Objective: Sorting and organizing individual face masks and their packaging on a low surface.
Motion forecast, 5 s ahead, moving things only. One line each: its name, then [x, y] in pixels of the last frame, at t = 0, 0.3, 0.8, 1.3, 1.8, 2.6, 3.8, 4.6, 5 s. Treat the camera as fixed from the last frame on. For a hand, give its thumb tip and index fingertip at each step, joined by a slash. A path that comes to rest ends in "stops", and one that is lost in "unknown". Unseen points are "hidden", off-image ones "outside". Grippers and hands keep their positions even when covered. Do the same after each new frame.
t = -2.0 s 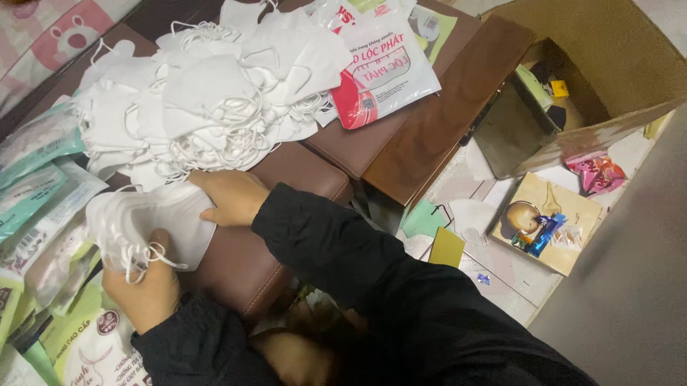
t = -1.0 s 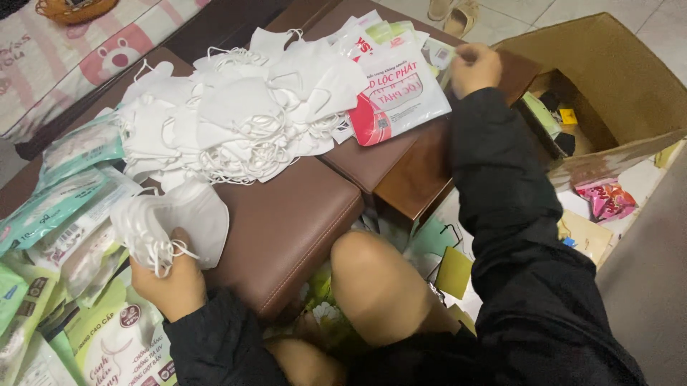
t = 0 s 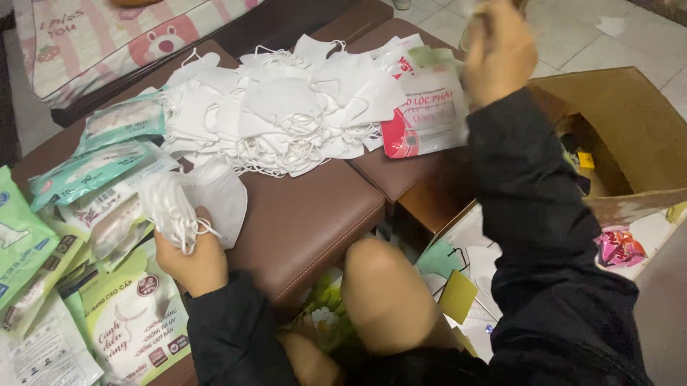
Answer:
stack of white face masks: [193, 204] [132, 218] [194, 196] [288, 128] [268, 128] [288, 225] [326, 190] [343, 184] [343, 184]
light green mask pouch: [478, 24] [306, 128] [264, 193] [264, 193] [265, 208] [246, 195] [243, 201] [256, 196] [266, 197]
left hand: [199, 212]/[184, 216] [142, 220]/[114, 234] [191, 197]/[179, 194] [272, 194]/[248, 177] [310, 198]/[300, 196] [278, 221]/[268, 208] [241, 218]/[236, 218] [261, 219]/[264, 200] [225, 220]/[230, 202]
right hand: [482, 23]/[476, 19] [296, 169]/[296, 166] [227, 205]/[228, 189] [303, 136]/[300, 133] [292, 145]/[287, 140] [299, 218]/[287, 206] [343, 182]/[346, 145] [253, 236]/[258, 238] [254, 236]/[260, 238]

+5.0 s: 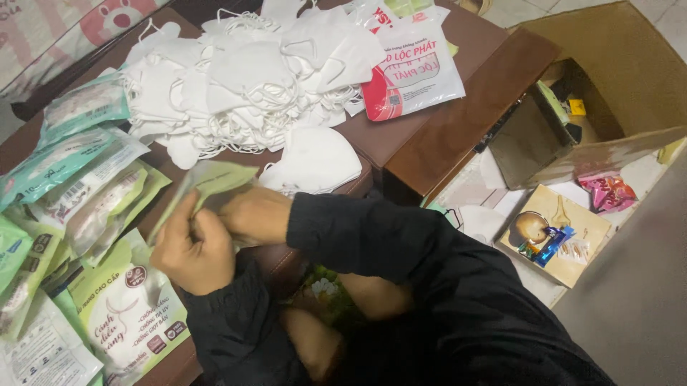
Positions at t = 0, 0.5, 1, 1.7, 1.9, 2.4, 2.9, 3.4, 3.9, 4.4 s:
stack of white face masks: [313, 163] [311, 165] [310, 167] [289, 176] [284, 181] [284, 181] [279, 173] [278, 190] hidden hidden
light green mask pouch: [204, 191] [225, 186] [222, 186] [206, 175] [204, 191] [218, 193] [223, 196] [219, 207] [220, 211] [234, 169]
left hand: [193, 212]/[193, 192] [216, 211]/[222, 190] [219, 208]/[223, 188] [234, 196]/[229, 181] [218, 196]/[209, 183] [255, 188]/[255, 177] [268, 184]/[268, 174] [271, 191]/[274, 171] [296, 197]/[301, 179] [272, 216]/[269, 167]
right hand: [227, 225]/[235, 225] [326, 152]/[342, 118] [318, 163]/[326, 130] [321, 166]/[329, 143] [318, 174]/[322, 150] [290, 184]/[297, 163] [277, 189]/[282, 174] [271, 205]/[270, 185] [275, 196]/[277, 203] [273, 183]/[274, 195]

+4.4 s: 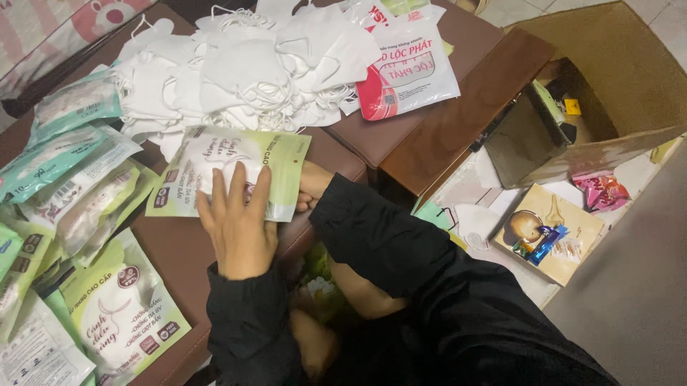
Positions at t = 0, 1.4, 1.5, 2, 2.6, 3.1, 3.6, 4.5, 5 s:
light green mask pouch: [231, 172] [260, 191] [278, 196] [275, 171] [248, 177] [100, 320] [152, 296] stops
teal Anh Tam pouch with mask picture: [52, 161] [52, 161] [52, 161] [52, 161] [52, 161] [52, 161] [52, 161] [25, 175] [42, 176]
left hand: [270, 219]/[267, 169] [232, 196]/[213, 192] [242, 197]/[227, 193] [245, 200]/[213, 175] [172, 205]/[119, 205] [235, 233]/[207, 206] [196, 206]/[180, 198] [96, 377]/[80, 372] outside
right hand: [270, 185]/[271, 197] [276, 177]/[274, 152] [288, 166]/[291, 143] [295, 125]/[282, 116] [241, 198]/[244, 172] [177, 211]/[160, 199] [213, 207]/[203, 195] [94, 189]/[52, 155] [99, 174]/[57, 163]

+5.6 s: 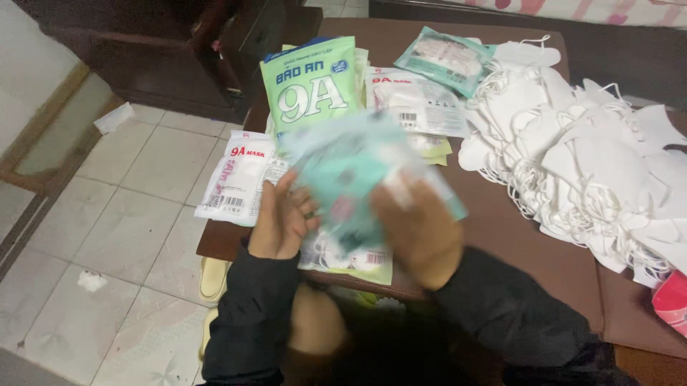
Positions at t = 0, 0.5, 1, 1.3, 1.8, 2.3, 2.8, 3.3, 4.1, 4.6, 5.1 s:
teal Anh Tam pouch with mask picture: [365, 177] [268, 202] [293, 177] [309, 193] stops
teal Anh Tam pouch with red lettering: [445, 59] [445, 59] [440, 51] [448, 37] [461, 184] [449, 266] stops
white 9A Mask pouch: [413, 102] [413, 102] [413, 102] [413, 102] [413, 102] [413, 102] [424, 99] [444, 205] [426, 193] stops
green Bao An 9A pouch: [313, 88] [313, 88] [313, 88] [313, 88] [313, 88] [313, 88] [313, 88] [313, 88] [320, 102] [338, 119] [345, 123]
light green mask pouch with script lettering: [319, 139] [319, 139] [319, 139] [319, 139] [319, 139] [319, 139] [319, 139] [319, 139] [319, 139] [346, 59] [349, 54]
light green mask pouch: [427, 148] [427, 148] [427, 148] [427, 148] [427, 148] [427, 148] [427, 148] [427, 148] [411, 108] [429, 112] [436, 102]
left hand: [275, 181]/[305, 168] [246, 192]/[219, 174] [274, 173]/[246, 138] [281, 170]/[254, 141] [283, 168]/[259, 140] [283, 166]/[260, 142] [281, 163]/[261, 144] [283, 163]/[259, 136] [301, 131]/[281, 108] [300, 133]/[287, 113] [306, 133]/[296, 124]
right hand: [397, 202]/[380, 187] [446, 101]/[444, 74] [458, 90]/[453, 57] [467, 75]/[468, 49] [498, 226]/[495, 196] [477, 121]/[489, 113] [459, 101]/[468, 106] [484, 229]/[485, 226] [435, 119]/[449, 114] [468, 124]/[478, 113] [370, 138]/[385, 127]

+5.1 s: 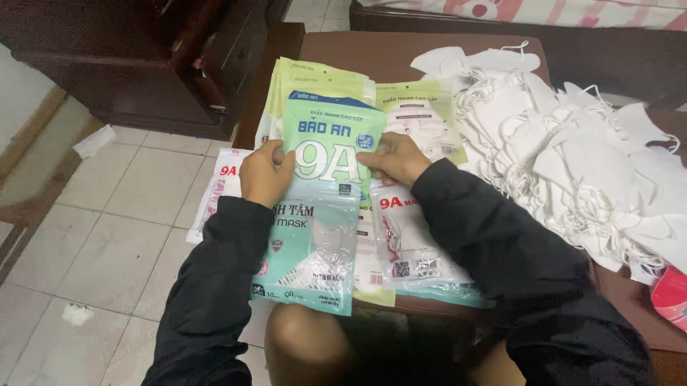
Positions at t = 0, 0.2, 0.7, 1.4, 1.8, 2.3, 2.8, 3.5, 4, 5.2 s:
green Bao An 9A pouch: [331, 145] [328, 134] [429, 84] [418, 123] [410, 120] stops
light green mask pouch with script lettering: [331, 81] [331, 81] [331, 81] [332, 115] [331, 113] [359, 64] [349, 61] [320, 105] [324, 115] hidden
light green mask pouch: hidden hidden [278, 88] [278, 88] [278, 88] [320, 116] [322, 117] [211, 84] [218, 77] [322, 109]
left hand: [291, 154]/[281, 146] [290, 144]/[283, 136] [299, 139]/[287, 140] [290, 118]/[294, 122] [301, 114]/[303, 116] [286, 113]/[265, 112] [299, 116]/[296, 117] [187, 99]/[194, 95] [190, 96]/[197, 94] [316, 136]/[278, 89]
right hand: [356, 157]/[371, 144] [342, 146]/[350, 139] [480, 80]/[478, 79] [454, 99]/[455, 101] [356, 161]/[350, 106] [389, 104]/[383, 68] [381, 95]/[375, 65] [346, 133]/[333, 112] [342, 159]/[332, 131] [358, 149]/[334, 123]

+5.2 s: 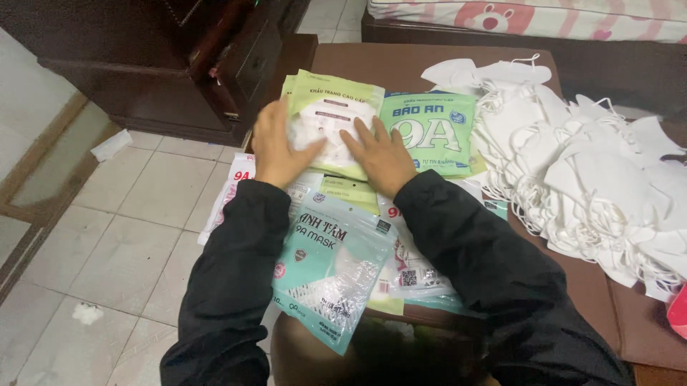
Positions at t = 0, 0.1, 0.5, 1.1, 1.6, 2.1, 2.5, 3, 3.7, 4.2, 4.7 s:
teal Anh Tam pouch with mask picture: [327, 263] [327, 263] [327, 263] [327, 263] [327, 263] [327, 263] [327, 263] [337, 274] [335, 294] [314, 137] [328, 113]
teal Anh Tam pouch with red lettering: [442, 305] [442, 305] [442, 305] [442, 305] [442, 305] [442, 305] [442, 305] [466, 258] [521, 265] [544, 194] [444, 120]
white 9A Mask pouch: [413, 257] [413, 257] [413, 257] [445, 249] [455, 138] [425, 132] [430, 144] stops
light green mask pouch: [333, 120] [333, 120] [346, 128] [333, 121] [333, 121] [333, 121] [333, 121] [333, 121] [333, 121] hidden hidden
left hand: [325, 146]/[290, 100] [340, 169]/[314, 108] [332, 176]/[332, 126] [318, 162]/[307, 124] [320, 162]/[325, 119] [327, 168]/[329, 121] [306, 188]/[292, 141] [303, 286]/[280, 249] [292, 299]/[295, 277] [265, 160]/[269, 135] [300, 119]/[288, 116]
right hand: [367, 160]/[343, 134] [370, 156]/[346, 129] [443, 192]/[454, 155] [467, 251]/[467, 238] [475, 144]/[483, 139] [449, 131]/[466, 117] [491, 238]/[506, 210] [482, 258]/[484, 241] [522, 270]/[531, 240] [504, 177]/[509, 135] [440, 117]/[454, 104]

